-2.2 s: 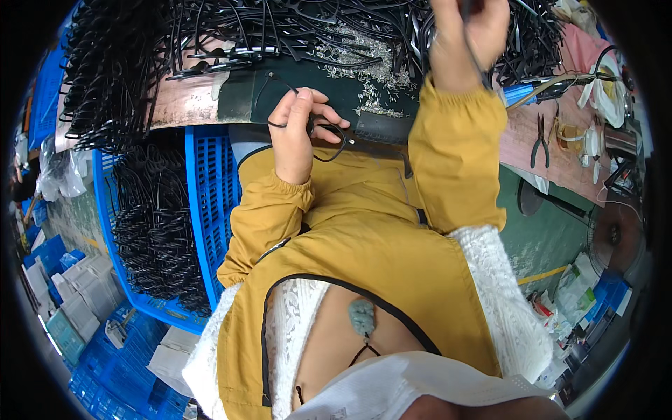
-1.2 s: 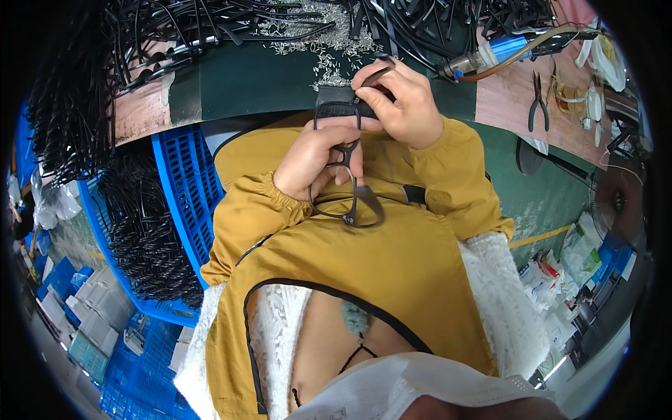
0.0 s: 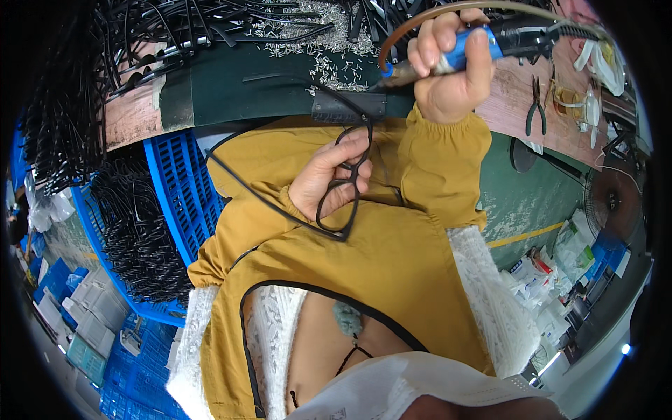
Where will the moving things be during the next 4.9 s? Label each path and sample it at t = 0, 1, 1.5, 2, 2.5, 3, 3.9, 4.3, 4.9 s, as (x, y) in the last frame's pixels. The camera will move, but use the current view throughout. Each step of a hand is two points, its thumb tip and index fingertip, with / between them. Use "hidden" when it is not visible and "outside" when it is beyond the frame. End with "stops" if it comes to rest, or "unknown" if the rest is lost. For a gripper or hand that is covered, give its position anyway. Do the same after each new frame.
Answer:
blue and black electric screwdriver: (478, 47) (467, 31) (459, 51) (464, 43) (500, 46) stops
black eyeglass frame: (351, 174) (323, 130) (328, 165) (284, 165) (108, 111) hidden hidden hidden hidden
black eyeglass frame: hidden hidden hidden hidden hidden hidden hidden (294, 91) (310, 155)
black eyeglass temple arm: (310, 85) (321, 236) (366, 251) (343, 230) hidden hidden hidden hidden hidden
black eyeglass temple arm: hidden hidden hidden hidden hidden outside (516, 101) (402, 92) (391, 75)
left hand: (359, 134)/(372, 134) (316, 107)/(347, 92) (341, 151)/(354, 140) (303, 144)/(309, 135) (117, 102)/(85, 107) (147, 72)/(141, 56) unknown
right hand: (491, 31)/(469, 3) outside (451, 43)/(433, 35) (469, 23)/(449, 24) (500, 30)/(494, 23) outside (512, 97)/(504, 92) (384, 92)/(386, 87) (359, 86)/(359, 77)

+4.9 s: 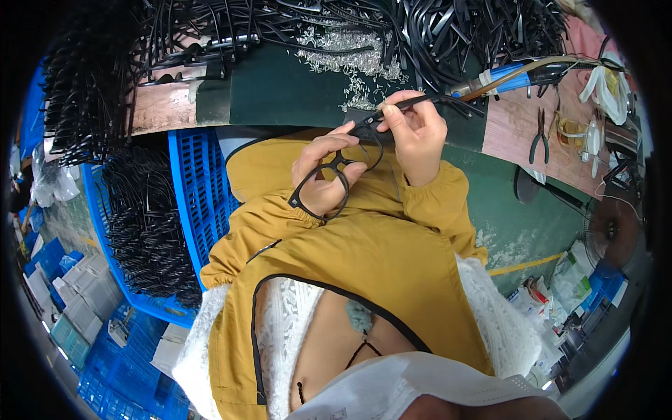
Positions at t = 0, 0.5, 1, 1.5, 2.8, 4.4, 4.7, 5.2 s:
blue and black electric screwdriver: (509, 78) (509, 78) (509, 78) (509, 78) (509, 78) (489, 111) (487, 105) (492, 112)
black eyeglass frame: (336, 166) (286, 130) (292, 123) (344, 164) (355, 169) (369, 185) stops
black eyeglass temple arm: (415, 101) (384, 143) (383, 153) (322, 214) (338, 261) (284, 194) (284, 192) (302, 185)
black eyeglass temple arm: hidden hidden (356, 30) (420, 124) (371, 114) (335, 96) stops
left hand: (365, 170)/(344, 143) (291, 114)/(295, 97) (275, 92)/(307, 96) (343, 128)/(374, 155) (366, 137)/(387, 128) (378, 146)/(393, 147) stops
right hand: (386, 108)/(386, 100) (376, 97)/(365, 68) (377, 36)/(361, 26) (419, 119)/(412, 115) (453, 119)/(448, 111) (478, 95)/(472, 84) (467, 88)/(463, 80) (471, 100)/(465, 96)

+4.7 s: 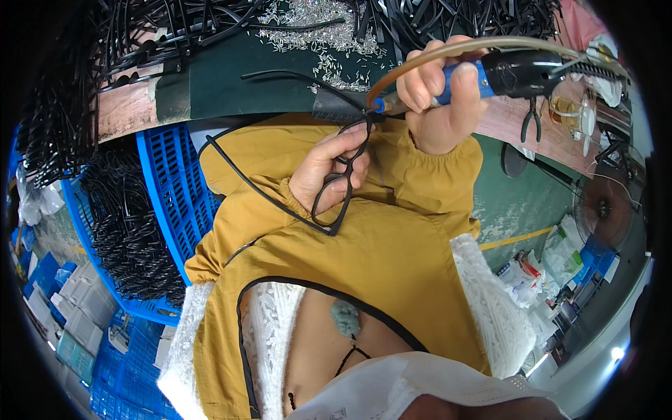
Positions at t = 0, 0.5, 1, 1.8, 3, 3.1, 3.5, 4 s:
blue and black electric screwdriver: (478, 80) (484, 89) (484, 99) (490, 65) (461, 50) (451, 44) (460, 45) (462, 53)
black eyeglass temple arm: (255, 186) (274, 177) (273, 176) (325, 193) (406, 155) (403, 154) (407, 157) (405, 159)
black eyeglass temple arm: (304, 78) (306, 76) (307, 76) (304, 79) (382, 245) (381, 247) (380, 240) (383, 239)
left hand: (355, 127)/(372, 128) (355, 128)/(370, 130) (356, 128)/(370, 130) (343, 120)/(359, 121) (336, 160)/(359, 139) (336, 159)/(357, 141) (335, 153)/(356, 140) (339, 156)/(360, 137)
right hand: (455, 60)/(449, 52) (461, 74)/(453, 70) (453, 81)/(463, 58) (478, 47)/(471, 47) (440, 21)/(435, 14) (430, 17)/(431, 20) (444, 7)/(442, 10) (441, 17)/(443, 17)

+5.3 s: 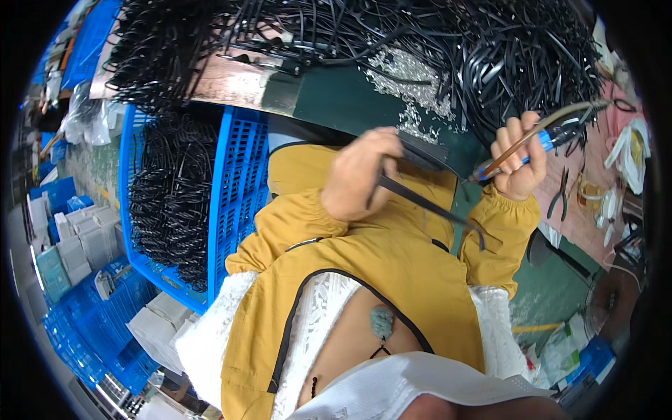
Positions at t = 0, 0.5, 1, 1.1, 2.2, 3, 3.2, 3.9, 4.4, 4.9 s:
black eyeglass frame: (378, 176) (233, 61) (250, 62) (247, 67) hidden hidden hidden hidden hidden hidden
black eyeglass temple arm: hidden hidden hidden hidden hidden hidden hidden hidden (511, 206) (454, 164)
left hand: (377, 157)/(384, 151) (237, 62)/(209, 49) (285, 66)/(284, 60) (291, 72)/(286, 61) unknown
right hand: (533, 137)/(527, 133) (536, 124)/(533, 114) (536, 123)/(534, 111) (537, 125)/(535, 113) (555, 135)/(534, 105) (504, 101)/(519, 101) (503, 100)/(517, 103) (541, 125)/(550, 107) (511, 212)/(511, 196) (435, 146)/(437, 132)

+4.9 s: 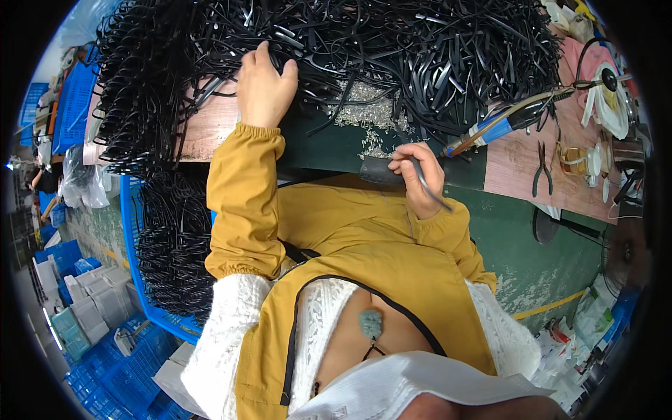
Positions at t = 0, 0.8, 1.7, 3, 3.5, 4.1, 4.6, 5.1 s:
blue and black electric screwdriver: (498, 127) (498, 127) (498, 127) (498, 127) (498, 127) (498, 127) (469, 112) (465, 153)
black eyeglass frame: (279, 65) (346, 158) (357, 204) (371, 214) (374, 212) (382, 199) (376, 209) (383, 220)
black eyeglass temple arm: (420, 173) (444, 179) (417, 156) (418, 151) (398, 146) (409, 147) (347, 132) (359, 146)
left hand: (288, 55)/(257, 39) (348, 147)/(351, 135) (375, 200)/(357, 177) (381, 193)/(401, 191) (382, 190)/(395, 191) (390, 170)/(400, 157) (382, 186)/(396, 186) (392, 188)/(403, 191)
right hand: (399, 161)/(398, 148) (421, 165)/(412, 163) (395, 159)/(394, 152) (397, 157)/(398, 152) (386, 159)/(389, 154) (529, 142)/(522, 117) (496, 95)/(477, 82) (469, 145)/(463, 128)

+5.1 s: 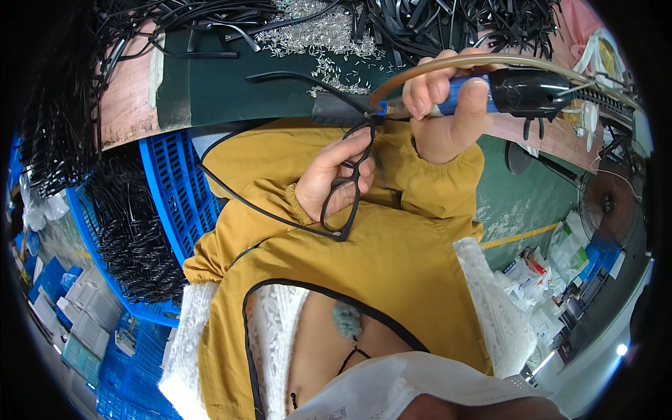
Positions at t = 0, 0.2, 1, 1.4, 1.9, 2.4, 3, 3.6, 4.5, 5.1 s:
blue and black electric screwdriver: (478, 92) (472, 86) (476, 57) (464, 61) (472, 47) (510, 64) stops
black eyeglass frame: (352, 174) (351, 175) (333, 169) (326, 173) (217, 115) (165, 83) stops
black eyeglass frame: hidden hidden hidden hidden hidden hidden outside (308, 155) (265, 124) (258, 115)
black eyeglass temple arm: (310, 81) (310, 82) (375, 249) (366, 256) (167, 183) (131, 42) stops
black eyeglass temple arm: hidden hidden hidden hidden hidden (536, 56) (434, 112) (424, 92) (385, 129) (362, 163)
left hand: (359, 131)/(373, 134) (362, 132)/(375, 137) (353, 147)/(365, 137) (338, 152)/(352, 139) (232, 108)/(232, 90) outside outside (343, 162)/(306, 123) (281, 114)/(267, 81) (254, 84)/(282, 78)
right hand: (482, 81)/(468, 56) (451, 76)/(448, 67) (486, 43)/(457, 45) (463, 48)/(435, 49) (506, 49)/(455, 14) (524, 32)/(525, 27) (425, 106)/(428, 102) (377, 98)/(382, 90) (349, 94)/(336, 64) (363, 42)/(365, 31)

